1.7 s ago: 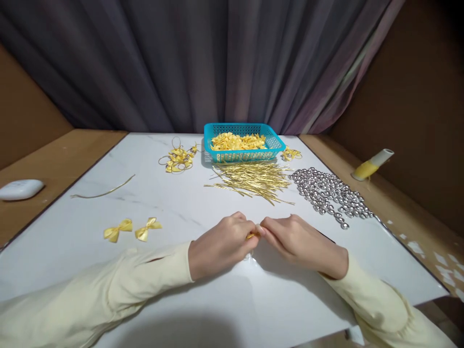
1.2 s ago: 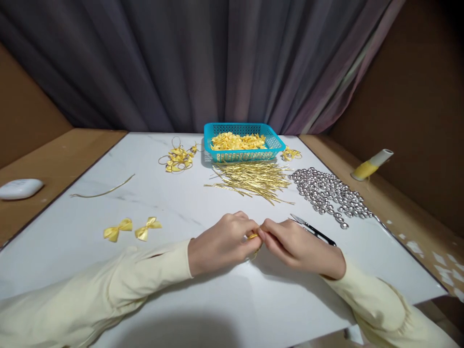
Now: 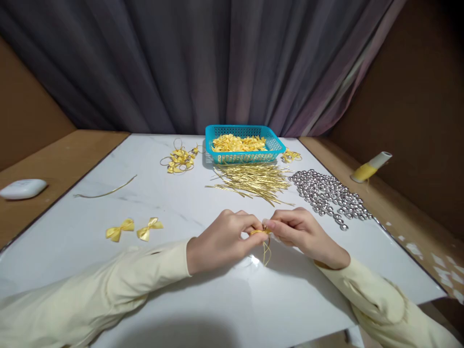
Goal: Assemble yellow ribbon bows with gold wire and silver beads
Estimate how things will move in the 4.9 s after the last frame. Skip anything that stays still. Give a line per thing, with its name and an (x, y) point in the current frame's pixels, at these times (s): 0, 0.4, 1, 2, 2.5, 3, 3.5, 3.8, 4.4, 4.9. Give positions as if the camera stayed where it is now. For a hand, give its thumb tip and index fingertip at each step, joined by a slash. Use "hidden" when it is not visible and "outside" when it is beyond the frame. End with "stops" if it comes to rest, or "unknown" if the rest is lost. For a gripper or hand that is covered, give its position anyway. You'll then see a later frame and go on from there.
yellow ribbon bow with gold loop and silver bead: (262, 233) (266, 233) (266, 254) (263, 255) (264, 256) (265, 257) (266, 258) (268, 252) stops
left hand: (264, 234)/(263, 240) (265, 239)/(263, 246) (267, 255)/(266, 263) (268, 260)/(263, 267) (273, 265)/(262, 266) (269, 263)/(259, 264) (270, 264)/(258, 262) (274, 260)/(265, 261) (277, 262)/(268, 258) (276, 260)/(269, 258)
right hand: (267, 225)/(281, 241) (278, 209)/(289, 225) (266, 223)/(286, 233) (270, 219)/(282, 233) (265, 218)/(274, 232) (262, 215)/(270, 231) (262, 215)/(269, 229) (268, 209)/(274, 224) (271, 207)/(281, 227) (271, 207)/(280, 225)

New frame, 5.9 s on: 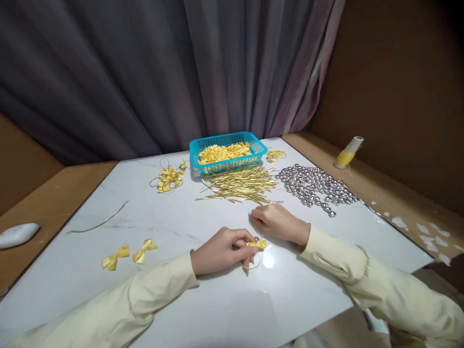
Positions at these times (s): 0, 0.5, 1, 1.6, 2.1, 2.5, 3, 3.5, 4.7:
left hand: (259, 250)/(259, 253) (258, 250)/(258, 252) (257, 251)/(258, 253) (258, 251)/(259, 252) (254, 246)/(254, 248) (253, 242)/(253, 247) (252, 238)/(253, 247) (252, 237)/(253, 246) (251, 243)/(250, 249)
right hand: (253, 217)/(260, 225) (253, 218)/(261, 226) (253, 218)/(260, 226) (253, 218)/(261, 227) (250, 232)/(258, 232) (256, 245)/(256, 245) (256, 246)/(256, 247) (256, 245)/(255, 248) (259, 243)/(252, 250)

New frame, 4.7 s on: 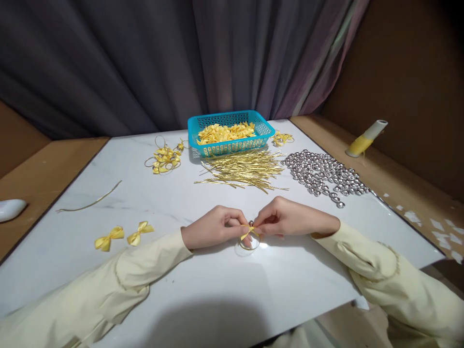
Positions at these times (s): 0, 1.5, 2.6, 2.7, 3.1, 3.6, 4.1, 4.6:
right hand: (261, 231)/(253, 237) (261, 219)/(260, 225) (262, 224)/(262, 229) (261, 225)/(262, 230) (261, 228)/(262, 227) (263, 217)/(263, 210) (278, 171)/(277, 169) (248, 158)/(248, 158)

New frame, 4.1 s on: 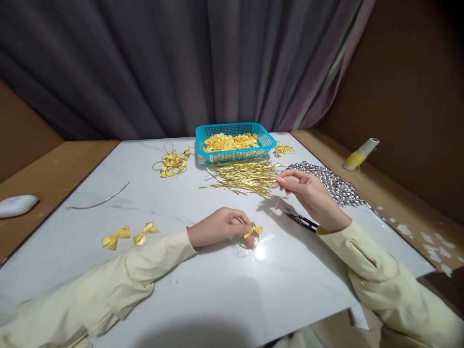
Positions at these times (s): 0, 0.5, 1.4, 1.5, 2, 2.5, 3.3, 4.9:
yellow ribbon bow with gold loop and silver bead: (254, 231) (252, 237) (250, 234) (250, 233) (252, 231) (250, 230) (246, 230) (244, 229)
black thread snips: (303, 221) (303, 221) (304, 219) (307, 225) (279, 225) (261, 224) (258, 224) (255, 224)
left hand: (255, 228)/(254, 232) (254, 231)/(258, 239) (254, 225)/(257, 228) (254, 224)/(257, 228) (253, 223)/(259, 228) (251, 219)/(257, 226) (253, 217)/(258, 228) (252, 214)/(258, 218)
right hand: (280, 180)/(279, 178) (254, 168)/(254, 168) (312, 224)/(307, 226) (312, 227)/(304, 228) (274, 232)/(275, 236) (263, 228)/(267, 238) (256, 228)/(257, 237) (254, 228)/(254, 237)

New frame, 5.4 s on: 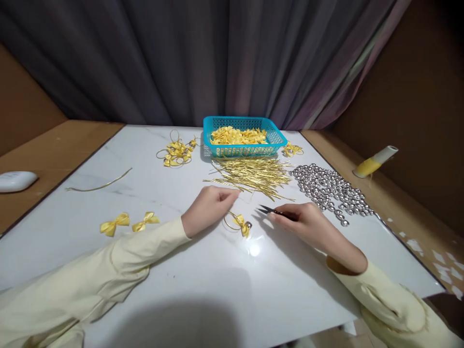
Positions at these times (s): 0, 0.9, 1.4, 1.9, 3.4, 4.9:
yellow ribbon bow with gold loop and silver bead: (241, 224) (241, 229) (243, 216) (253, 215) (267, 212) (269, 202)
left hand: (240, 195)/(241, 202) (239, 227)/(237, 231) (254, 208)/(253, 218) (257, 213)/(258, 209) (264, 212)/(265, 224) (263, 208)/(270, 205)
right hand: (272, 217)/(274, 224) (250, 230)/(256, 238) (263, 219)/(252, 214) (272, 210)/(258, 203) (281, 214)/(270, 203) (274, 217)/(274, 205)

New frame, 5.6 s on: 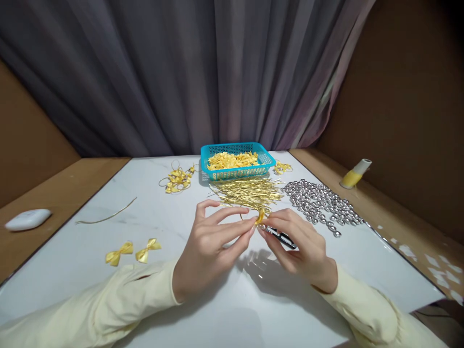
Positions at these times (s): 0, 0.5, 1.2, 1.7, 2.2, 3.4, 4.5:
yellow ribbon bow with gold loop and silver bead: (260, 220) (257, 222) (258, 223) (258, 225) (257, 226) (243, 237) (248, 226)
left hand: (250, 231)/(261, 228) (251, 228)/(259, 226) (253, 225)/(259, 224) (253, 225)/(260, 224) (253, 224)/(257, 228) (248, 223)/(252, 234) (249, 214)/(251, 222)
right hand: (269, 236)/(262, 227) (268, 235)/(264, 226) (271, 242)/(268, 236) (259, 236)/(273, 238) (257, 236)/(261, 220) (243, 248)/(249, 239) (254, 224)/(253, 242)

